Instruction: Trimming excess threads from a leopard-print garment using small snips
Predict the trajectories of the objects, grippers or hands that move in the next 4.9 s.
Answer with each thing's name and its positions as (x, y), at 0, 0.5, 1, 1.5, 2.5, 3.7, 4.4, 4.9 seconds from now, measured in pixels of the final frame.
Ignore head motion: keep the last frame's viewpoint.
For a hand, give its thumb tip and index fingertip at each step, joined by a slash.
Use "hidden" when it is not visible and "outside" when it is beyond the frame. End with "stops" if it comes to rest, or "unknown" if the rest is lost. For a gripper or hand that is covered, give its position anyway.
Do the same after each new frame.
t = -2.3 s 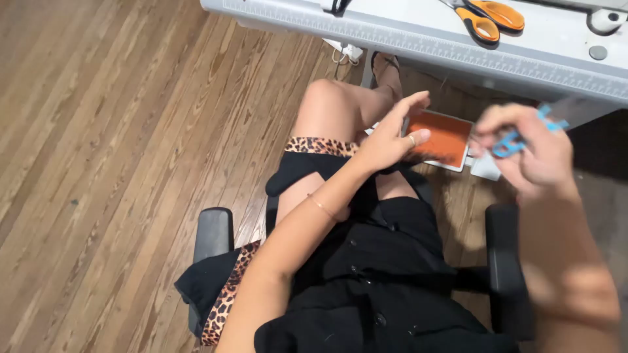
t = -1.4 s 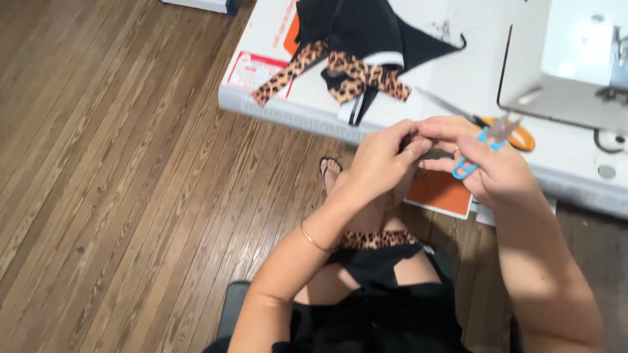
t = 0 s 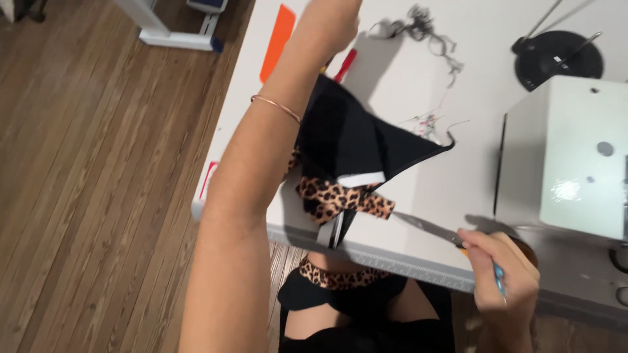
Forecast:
small blue thread snips: (498, 276) (374, 200) (423, 191) (434, 185) (390, 138) (405, 107) (433, 110) (418, 116)
black garment with leopard-print band: (341, 162) (338, 170) (331, 172) (323, 170) (325, 154) (270, 119) (268, 124) (271, 134)
left hand: (344, 12)/(351, 6) (339, 157)/(348, 133) (338, 189)/(334, 190) (329, 180)/(333, 182) (279, 74)/(271, 83) (117, 50)/(121, 56) (98, 86)/(103, 95) (120, 98)/(119, 104)
right hand: (473, 242)/(461, 235) (367, 213)/(368, 187) (397, 189)/(399, 199) (403, 185)/(406, 182) (358, 145)/(363, 143) (375, 128)/(376, 126) (421, 135)/(394, 110) (407, 136)/(376, 115)

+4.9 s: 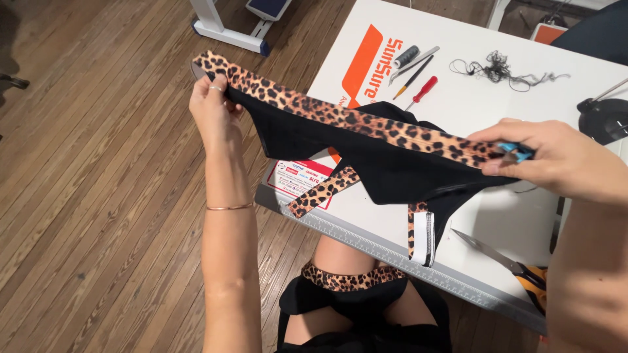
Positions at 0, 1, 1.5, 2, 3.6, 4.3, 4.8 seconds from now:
small blue thread snips: (512, 152) outside hidden hidden hidden outside outside
black garment with leopard-print band: (363, 140) (361, 155) (316, 140) (413, 330) outside outside outside
left hand: (221, 79)/(220, 84) (209, 106)/(206, 108) outside (276, 274)/(270, 257) outside/(276, 324) outside/(318, 319) outside
right hand: (497, 167)/(466, 144) (592, 172)/(558, 153) unknown

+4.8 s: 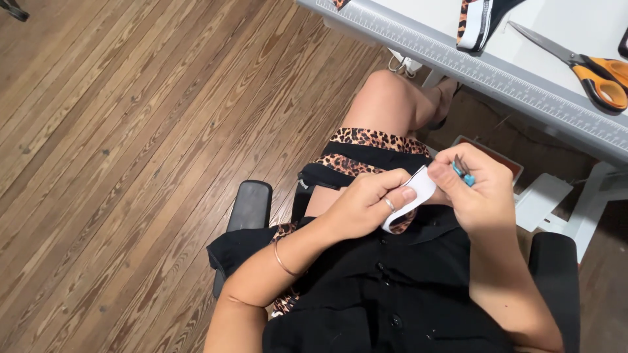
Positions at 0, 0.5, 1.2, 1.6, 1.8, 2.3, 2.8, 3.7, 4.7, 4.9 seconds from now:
small blue thread snips: (463, 172) (453, 187) (463, 205) (447, 210) stops
left hand: (412, 193)/(398, 203) (410, 183)/(414, 181) (407, 196)/(405, 155) (406, 196)/(405, 182) stops
right hand: (432, 163)/(434, 174) (418, 184)/(428, 179) (447, 203)/(440, 196) (426, 199)/(430, 210) (418, 198)/(422, 201) (420, 198)/(425, 202) (420, 198)/(425, 203) stops

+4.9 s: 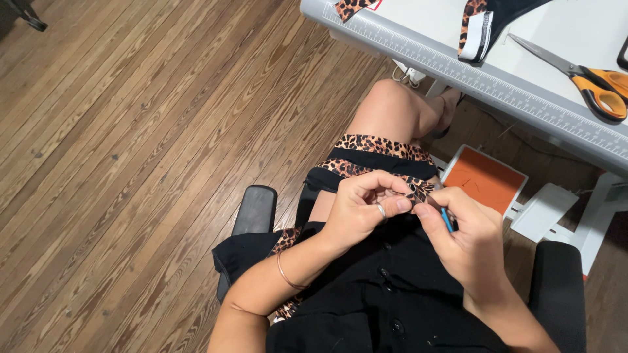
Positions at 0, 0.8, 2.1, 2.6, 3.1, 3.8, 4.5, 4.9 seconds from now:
small blue thread snips: (444, 215) (439, 209) (433, 214) (437, 216) (452, 194) (455, 206) (429, 192) (440, 220)
black garment with leopard-print band: (358, 174) (358, 174) (345, 178) (349, 178) (354, 177) (385, 194) (335, 180) (342, 180)
left hand: (410, 201)/(408, 189) (408, 200)/(407, 188) (395, 199)/(396, 191) (403, 206)/(400, 197) (404, 204)/(401, 195) (355, 166)/(352, 175) (391, 205)/(389, 202) (395, 212)/(392, 204)
right hand: (420, 202)/(424, 213) (415, 204)/(432, 193) (410, 211)/(426, 198) (415, 210)/(428, 200) (421, 193)/(420, 173) (422, 214)/(430, 222) (412, 194)/(426, 179) (410, 214)/(434, 208)

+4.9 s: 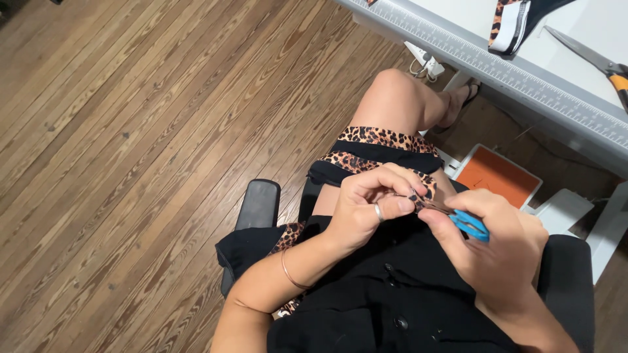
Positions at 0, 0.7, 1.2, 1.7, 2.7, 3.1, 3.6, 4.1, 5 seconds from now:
small blue thread snips: (456, 218) (456, 217) (457, 218) (456, 216) (459, 216) (457, 219) (459, 222) (459, 221) (491, 217)
left hand: (411, 206)/(408, 197) (413, 211)/(412, 205) (416, 212)/(414, 207) (417, 213)/(416, 209) (416, 213)/(416, 207) (418, 215)/(416, 207) (418, 216)/(415, 209) (420, 216)/(419, 210) (422, 208)/(416, 206)
right hand: (424, 209)/(451, 205) (420, 205)/(471, 235) (423, 206)/(477, 236) (425, 212)/(470, 232) (424, 210)/(475, 234) (426, 218)/(462, 230) (427, 218)/(458, 230) (429, 218)/(463, 232) (463, 191)/(447, 185)

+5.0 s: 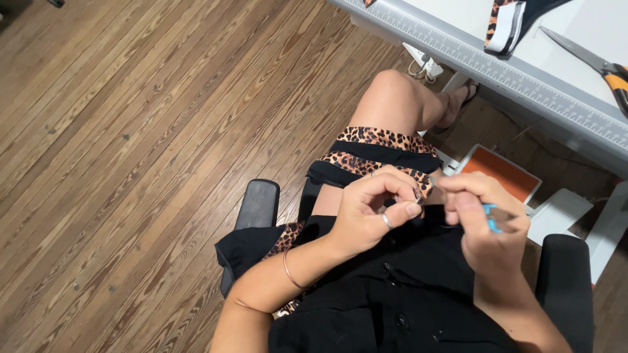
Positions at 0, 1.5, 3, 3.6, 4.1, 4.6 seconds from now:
small blue thread snips: (488, 216) (478, 190) (451, 175) (439, 196) (468, 198) (550, 188)
black garment with leopard-print band: (360, 171) (360, 172) (396, 184) (391, 187) (401, 191) (383, 173)
left hand: (419, 207)/(413, 205) (406, 187)/(401, 185) (363, 142)/(373, 135) (392, 168)/(393, 171) (393, 169)/(389, 175) (326, 115)/(328, 122)
right hand: (459, 190)/(444, 184) (452, 174)/(440, 166) (424, 164)/(423, 182) (395, 194)/(414, 188) (442, 185)/(444, 204) (528, 182)/(526, 187)

